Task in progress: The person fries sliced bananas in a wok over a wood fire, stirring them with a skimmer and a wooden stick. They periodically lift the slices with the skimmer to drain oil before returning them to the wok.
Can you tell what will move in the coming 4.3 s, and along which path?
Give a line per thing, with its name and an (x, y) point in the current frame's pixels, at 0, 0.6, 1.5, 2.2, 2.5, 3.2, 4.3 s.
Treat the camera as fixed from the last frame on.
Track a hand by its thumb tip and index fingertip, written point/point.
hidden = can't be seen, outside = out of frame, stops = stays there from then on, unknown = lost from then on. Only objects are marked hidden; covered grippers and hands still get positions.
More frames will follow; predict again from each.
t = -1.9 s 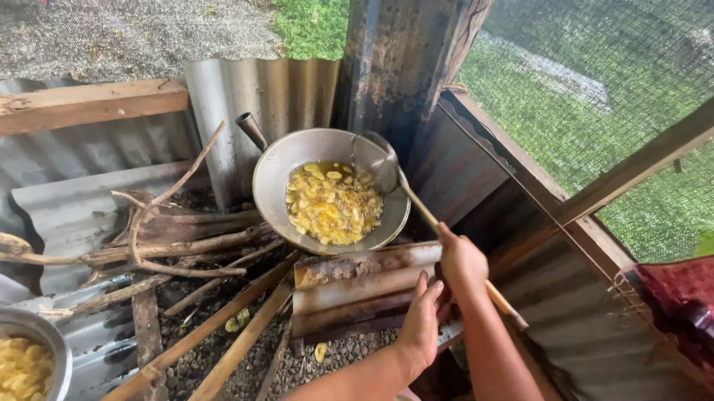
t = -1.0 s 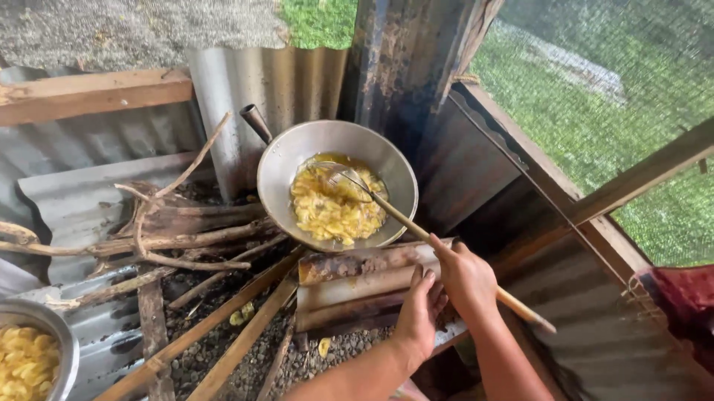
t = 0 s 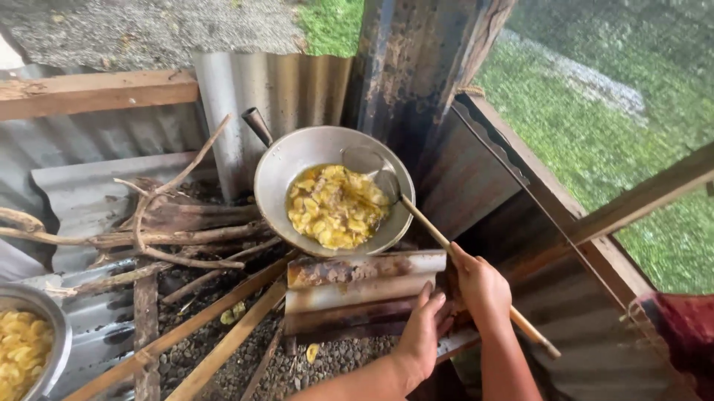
wire skimmer with long wooden handle: (416, 214) (401, 212) (401, 220) (407, 237) (405, 241) (412, 245) (370, 268)
left hand: (441, 295)/(434, 280) (436, 296)/(429, 284) (427, 290)/(430, 271) (431, 291)/(438, 277) (410, 277)/(424, 266) (439, 297)/(441, 277) (407, 337)/(395, 298)
right hand: (458, 259)/(454, 242) (436, 247)/(431, 233) (449, 275)/(448, 254) (445, 324)/(447, 294) (450, 316)/(451, 292) (446, 323)/(446, 296) (411, 353)/(412, 321)

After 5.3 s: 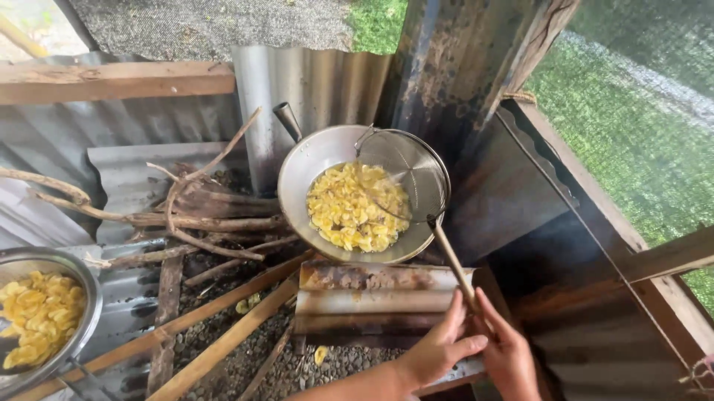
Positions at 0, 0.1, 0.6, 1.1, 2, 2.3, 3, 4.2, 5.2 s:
wire skimmer with long wooden handle: (444, 245) (448, 238) (436, 246) (428, 259) (408, 250) (415, 240) (400, 226) (397, 206) (431, 203)
left hand: (487, 342)/(465, 285) (493, 346)/(487, 294) (482, 347)/(462, 301) (476, 349)/(458, 304) (467, 341)/(456, 290) (464, 330)/(448, 289) (449, 323)/(431, 281) (440, 318)/(427, 278) (436, 315)/(420, 282)
right hand: (476, 325)/(480, 291) (493, 320)/(490, 286) (484, 322)/(482, 289) (475, 330)/(474, 297) (461, 312)/(449, 282) (464, 301)/(456, 273) (439, 280)/(434, 254) (426, 247)/(420, 224) (458, 243)/(457, 228)

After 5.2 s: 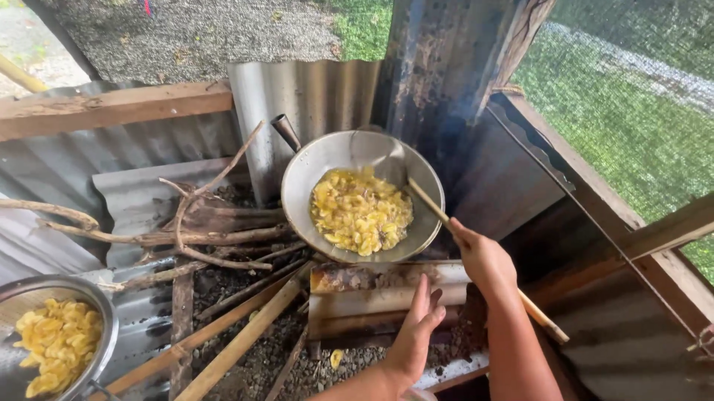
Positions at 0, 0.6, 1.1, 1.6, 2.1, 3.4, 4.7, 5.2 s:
wire skimmer with long wooden handle: (427, 200) (426, 216) (430, 208) (443, 207) (428, 222) (430, 248) (420, 233) (406, 239)
left hand: (442, 307)/(424, 278) (443, 306)/(429, 278) (440, 301)/(426, 274) (437, 302)/(425, 276) (434, 302)/(422, 276) (479, 313)/(467, 290) (462, 311)/(461, 284) (455, 308)/(459, 282)
right hand: (457, 237)/(455, 222) (460, 252)/(455, 233) (464, 251)/(460, 230) (469, 249)/(467, 230) (461, 264)/(458, 245) (496, 314)/(479, 277) (466, 293)/(454, 264) (457, 296)/(445, 268)

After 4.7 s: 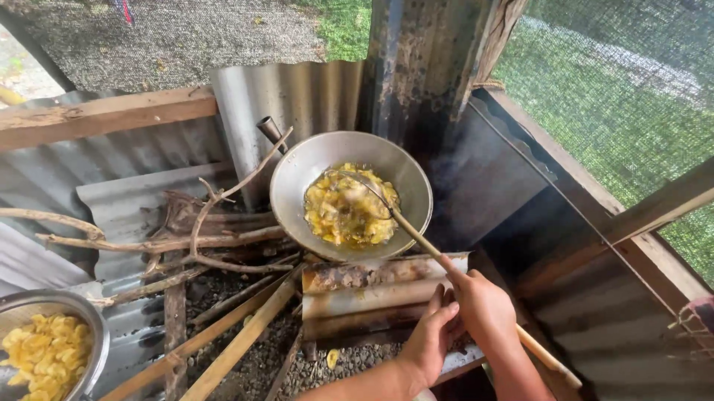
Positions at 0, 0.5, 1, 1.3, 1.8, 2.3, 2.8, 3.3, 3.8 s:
wire skimmer with long wooden handle: (411, 231) (398, 237) (401, 221) (403, 218) (427, 204) (418, 211) (413, 225) (441, 218) (413, 220)
left hand: (455, 305)/(453, 278) (448, 303)/(451, 277) (444, 305)/(444, 279) (442, 302)/(438, 278) (437, 299)/(429, 277) (432, 281)/(426, 264) (436, 284)/(431, 270) (444, 296)/(441, 281) (441, 297)/(437, 278)
right hand: (458, 287)/(445, 259) (450, 290)/(437, 264) (444, 262)/(434, 241) (444, 256)/(433, 238) (462, 250)/(456, 230) (446, 249)/(439, 230) (460, 287)/(449, 258) (474, 273)/(466, 245) (444, 256)/(437, 237)

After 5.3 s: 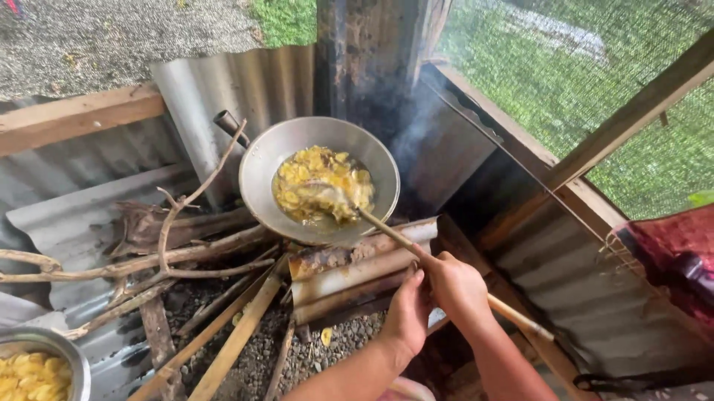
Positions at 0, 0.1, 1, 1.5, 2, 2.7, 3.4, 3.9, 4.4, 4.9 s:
wire skimmer with long wooden handle: (382, 226) (382, 216) (394, 177) (367, 213) (372, 220) (397, 185) (366, 220) (383, 199) (363, 195) (361, 216)
left hand: (418, 273)/(428, 256) (417, 271)/(429, 256) (408, 267)/(401, 251) (407, 261)/(411, 240) (412, 263)/(427, 253) (408, 268)/(411, 253) (404, 266)/(413, 247) (404, 266)/(411, 253) (401, 262)/(410, 252) (390, 239)/(409, 233)
right hand: (433, 273)/(413, 247) (433, 273)/(416, 246) (423, 215)/(418, 199) (413, 248)/(399, 227) (425, 264)/(408, 242) (426, 222)/(420, 204) (414, 262)/(400, 241) (416, 228)/(409, 212) (398, 222)/(391, 208) (413, 259)/(398, 238)

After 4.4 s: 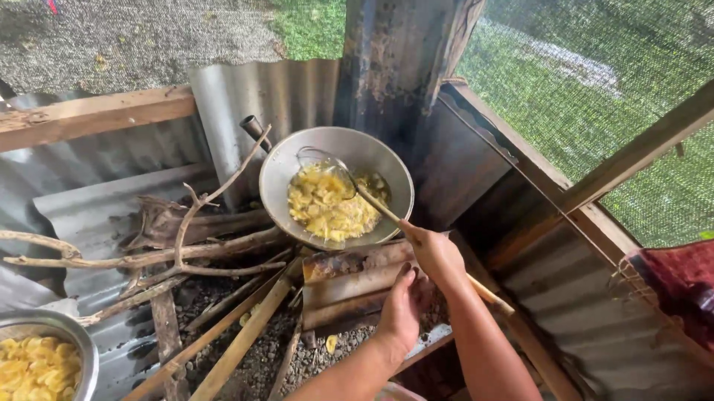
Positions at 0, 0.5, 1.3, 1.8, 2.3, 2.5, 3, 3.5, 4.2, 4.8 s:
wire skimmer with long wooden handle: (377, 205) (375, 225) (406, 210) (380, 211) (384, 229) (406, 216) (402, 196) (384, 216) (419, 202) (376, 213)
left hand: (410, 273)/(419, 265) (401, 250)/(420, 246) (407, 262)/(417, 251) (402, 262)/(413, 251) (407, 260)/(426, 254) (410, 262)/(429, 260) (403, 264)/(420, 256) (404, 259)/(417, 254) (408, 267)/(424, 264) (399, 265)/(415, 255)
right hand: (409, 235)/(404, 220) (423, 271)/(409, 250) (433, 247)/(425, 230) (409, 248)/(406, 229) (430, 273)/(413, 252) (441, 260)/(432, 242) (427, 230)/(424, 216) (424, 256)/(415, 235) (447, 244)/(440, 224) (409, 247)/(403, 231)

